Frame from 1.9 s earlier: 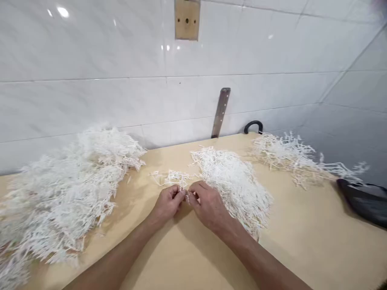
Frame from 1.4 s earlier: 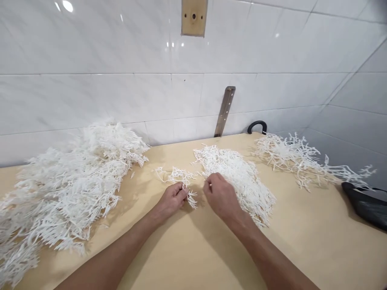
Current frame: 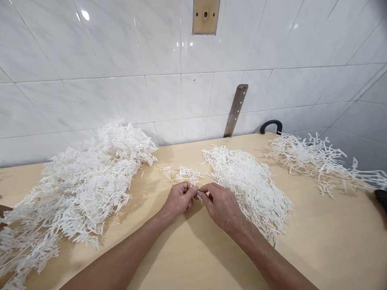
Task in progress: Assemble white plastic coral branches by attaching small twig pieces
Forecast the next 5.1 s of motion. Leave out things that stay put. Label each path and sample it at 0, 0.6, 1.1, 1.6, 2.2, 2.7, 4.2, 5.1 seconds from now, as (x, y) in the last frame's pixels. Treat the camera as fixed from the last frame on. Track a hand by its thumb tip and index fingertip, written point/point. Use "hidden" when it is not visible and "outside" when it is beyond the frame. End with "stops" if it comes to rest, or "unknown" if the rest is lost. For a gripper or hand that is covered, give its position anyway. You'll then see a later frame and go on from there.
right hand: (202, 192)/(200, 196) (203, 192)/(201, 196) (204, 192)/(203, 198) (224, 177)/(222, 177) (205, 195)/(205, 202) (204, 191)/(203, 197) (204, 194)/(204, 201) (213, 188)/(211, 192)

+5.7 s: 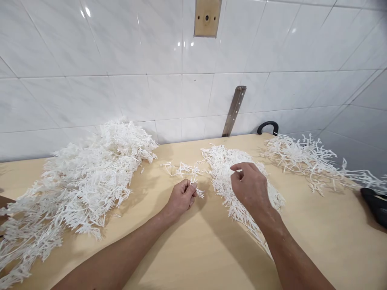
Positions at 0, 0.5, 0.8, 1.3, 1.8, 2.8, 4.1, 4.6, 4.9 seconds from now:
right hand: (237, 174)/(230, 171) (200, 189)/(199, 195) (201, 190)/(199, 194) (200, 190)/(200, 197) (198, 188)/(200, 197) (200, 189)/(199, 194) (216, 180)/(214, 183) (203, 190)/(201, 188) (199, 192)/(198, 195)

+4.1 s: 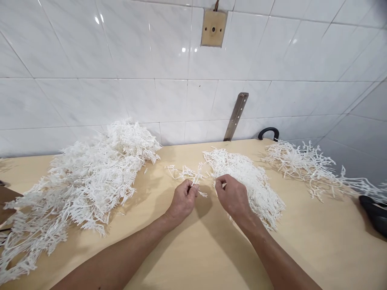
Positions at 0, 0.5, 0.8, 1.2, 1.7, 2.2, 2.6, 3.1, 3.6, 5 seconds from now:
sparse white plastic coral branch: (190, 175) (191, 173) (191, 172) (190, 172) (191, 173) (188, 170) (188, 170) (192, 175) (189, 177) (198, 172)
left hand: (199, 185)/(194, 193) (201, 182)/(194, 192) (201, 183)/(194, 193) (200, 184)/(195, 194) (200, 183)/(194, 192) (197, 179)/(192, 189) (199, 181)/(192, 190) (205, 193)/(203, 204) (207, 201)/(207, 209) (207, 201)/(206, 208)
right hand: (218, 182)/(216, 185) (206, 191)/(204, 190) (202, 193)/(201, 196) (204, 196)/(202, 200) (205, 191)/(202, 192) (218, 179)/(219, 184) (227, 177)/(226, 176) (203, 187)/(202, 185) (208, 179)/(208, 180) (271, 153)/(270, 157)

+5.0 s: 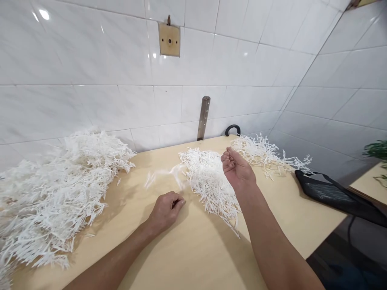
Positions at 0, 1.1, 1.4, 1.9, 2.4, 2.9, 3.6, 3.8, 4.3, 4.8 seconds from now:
sparse white plastic coral branch: (169, 175) (159, 176) (159, 176) (158, 187) (169, 186) (174, 189) hidden hidden hidden hidden
left hand: (182, 201)/(182, 208) (190, 228)/(200, 232) (191, 227)/(201, 231) (190, 226)/(197, 232) (191, 223)/(196, 231) (194, 222)/(196, 229) (192, 223)/(201, 228) (191, 231)/(199, 234) (102, 165)/(95, 155) (110, 169)/(111, 170)
right hand: (227, 148)/(227, 151) (175, 180)/(172, 185) (163, 193)/(161, 178) (154, 189)/(159, 192) (169, 176)/(172, 180) (177, 176)/(181, 173) (173, 173)/(173, 169) (162, 189)/(162, 186) (161, 193)/(161, 193) (160, 193)/(161, 193)

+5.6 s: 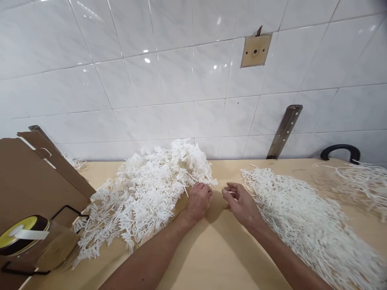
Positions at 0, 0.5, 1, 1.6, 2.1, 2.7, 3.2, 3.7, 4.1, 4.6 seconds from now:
tangled bunch of white coral branches: (190, 164) (188, 161) (202, 150) (216, 164) (242, 153) (228, 188) (222, 183) (204, 183) (191, 183) (175, 175)
leafy white plastic coral branch: hidden hidden hidden hidden hidden hidden hidden hidden (214, 169) (271, 141)
left hand: (208, 191)/(211, 196) (211, 194)/(214, 192) (196, 181)/(199, 180) (186, 186)/(189, 181) (181, 182)/(187, 182) (195, 170)/(199, 163) (233, 191)/(216, 166) (197, 172)/(198, 171) (189, 163)/(176, 168) (157, 145)/(152, 154)
right hand: (223, 189)/(226, 184) (197, 159)/(198, 153) (220, 143)/(224, 139) (232, 126)/(233, 125) (307, 101)/(306, 113) (247, 126)/(240, 125) (220, 126)/(215, 126) (224, 137)/(225, 129) (215, 168)/(216, 165) (251, 146)/(252, 134)

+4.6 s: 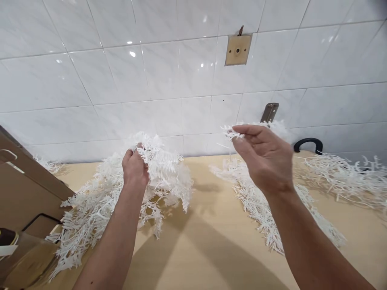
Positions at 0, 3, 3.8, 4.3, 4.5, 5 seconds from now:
leafy white plastic coral branch: (251, 135) hidden (243, 206) (245, 205) (251, 224) (232, 228)
leafy white plastic coral branch: hidden hidden (250, 253) (237, 282) stops
left hand: (144, 143)/(139, 153) (169, 155)/(166, 147) (248, 196)/(242, 195) (248, 212)/(238, 202) (253, 214)/(246, 219) (233, 214)/(231, 210)

